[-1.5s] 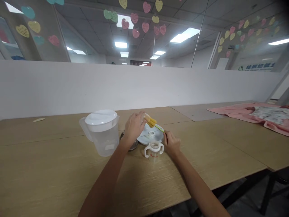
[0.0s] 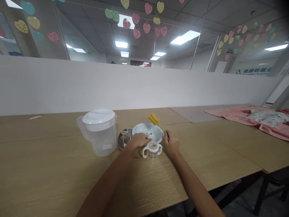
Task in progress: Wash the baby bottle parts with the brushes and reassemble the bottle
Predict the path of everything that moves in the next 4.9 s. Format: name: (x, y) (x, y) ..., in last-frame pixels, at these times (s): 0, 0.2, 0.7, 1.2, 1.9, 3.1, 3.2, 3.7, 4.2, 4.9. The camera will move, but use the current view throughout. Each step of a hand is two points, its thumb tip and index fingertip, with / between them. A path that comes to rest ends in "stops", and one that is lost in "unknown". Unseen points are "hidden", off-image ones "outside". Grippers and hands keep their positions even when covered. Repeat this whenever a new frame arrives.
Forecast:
clear nipple with straw: hidden (147, 135) (143, 124) (139, 119) (127, 141) (123, 137) stops
white screw collar ring: (150, 134) (150, 134) (150, 134) (150, 134) (150, 134) (146, 126) (145, 126) (137, 118) (129, 139) (130, 142)
left hand: (151, 140)/(148, 143) (148, 138)/(148, 138) (148, 126)/(143, 116) (142, 120)/(142, 116) (128, 139)/(131, 139) unknown
right hand: (166, 133)/(164, 132) (166, 133)/(165, 132) (164, 134)/(162, 134) (164, 136)/(162, 136) (170, 134)/(168, 130) (173, 134)/(169, 131) stops

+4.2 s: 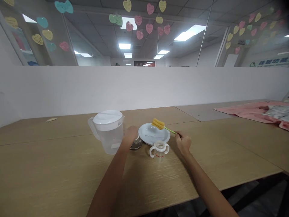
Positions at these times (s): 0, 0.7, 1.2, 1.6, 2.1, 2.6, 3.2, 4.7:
yellow sponge brush with green handle: (163, 127) (165, 125) (171, 118) (162, 121) (158, 124) (166, 119) (161, 126) hidden
baby bottle with white handles: (159, 149) (162, 149) (149, 122) (146, 121) (142, 121) (143, 122) (144, 124) (173, 150)
left hand: (136, 137)/(138, 135) (167, 158)/(164, 146) (154, 127)/(151, 117) (150, 126)/(148, 116) (145, 124)/(145, 115) (146, 126)/(146, 116) (147, 128)/(148, 118) (180, 155)/(179, 138)
right hand: (178, 135)/(174, 133) (179, 134)/(175, 132) (182, 129)/(180, 129) (176, 131)/(175, 131) (171, 133)/(168, 130) (181, 127)/(181, 128) (177, 128)/(178, 128) unknown

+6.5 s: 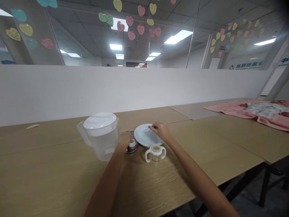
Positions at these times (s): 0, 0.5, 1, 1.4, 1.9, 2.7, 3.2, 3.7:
clear nipple with straw: hidden (142, 122) (145, 121) (146, 122) (146, 120) stops
thin wire straw brush: (152, 130) (153, 117) (161, 106) (156, 110) (161, 106) (164, 106) (156, 105) (151, 109)
left hand: (134, 138)/(132, 135) (139, 126)/(142, 128) (147, 124)/(149, 125) (146, 123)/(150, 124) (147, 122)/(150, 124) (147, 120)/(149, 125) stops
right hand: (150, 126)/(152, 130) (150, 116)/(152, 126) (153, 101)/(155, 119) (149, 103)/(151, 119) (153, 101)/(154, 118) (152, 101)/(152, 117) (151, 103)/(154, 119) (148, 105)/(153, 120)

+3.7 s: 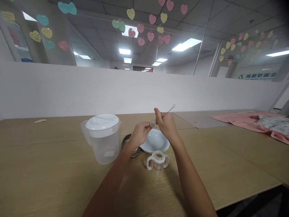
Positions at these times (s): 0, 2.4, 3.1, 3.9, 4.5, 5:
clear nipple with straw: (153, 124) (157, 132) (153, 133) (167, 133) (164, 139) (163, 142)
left hand: (153, 126)/(154, 132) (154, 132)/(156, 134) (154, 133)/(156, 137) (167, 136)/(168, 141) (166, 139)/(166, 144) (167, 144)/(166, 148)
right hand: (155, 109)/(158, 125) (175, 123)/(169, 129) unknown

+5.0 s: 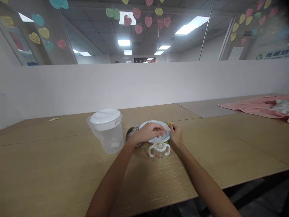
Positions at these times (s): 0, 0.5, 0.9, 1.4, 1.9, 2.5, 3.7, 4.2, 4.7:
clear nipple with straw: (162, 132) (160, 144) (160, 144) (160, 144) (160, 144) hidden (159, 138) stops
white screw collar ring: hidden hidden (136, 136) (161, 119) (166, 121) (169, 131) (158, 141) stops
left hand: (165, 133)/(165, 137) (141, 136)/(140, 134) (137, 133)/(135, 132) (160, 120)/(159, 120) (164, 126)/(162, 128) (165, 150)/(168, 145) (161, 150)/(154, 136) stops
right hand: (171, 124)/(167, 129) (173, 125)/(169, 127) (176, 122)/(174, 124) (169, 102)/(157, 106) (170, 116)/(161, 117) (177, 121)/(168, 126) (159, 139)/(156, 137) (163, 140)/(164, 133) (164, 143)/(163, 142)

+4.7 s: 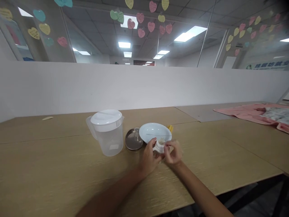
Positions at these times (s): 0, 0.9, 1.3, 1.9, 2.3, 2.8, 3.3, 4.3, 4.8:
clear bottle cap: (136, 134) (136, 134) (136, 134) (136, 134) (137, 131) (137, 133) (162, 138) (161, 143) (161, 142)
left hand: (162, 154)/(156, 139) (165, 156)/(157, 143) (162, 154)/(156, 141) (161, 154)/(159, 137) (138, 130)/(138, 124) (136, 138)/(137, 125) (165, 143)/(168, 134) (162, 147)/(159, 136) (162, 155)/(156, 137)
right hand: (166, 146)/(165, 145) (161, 147)/(159, 141) (159, 147)/(160, 139) (159, 147)/(160, 141) (159, 147)/(159, 142) (159, 147)/(159, 141) (159, 147)/(168, 134) (157, 148)/(163, 136) (161, 147)/(162, 135)

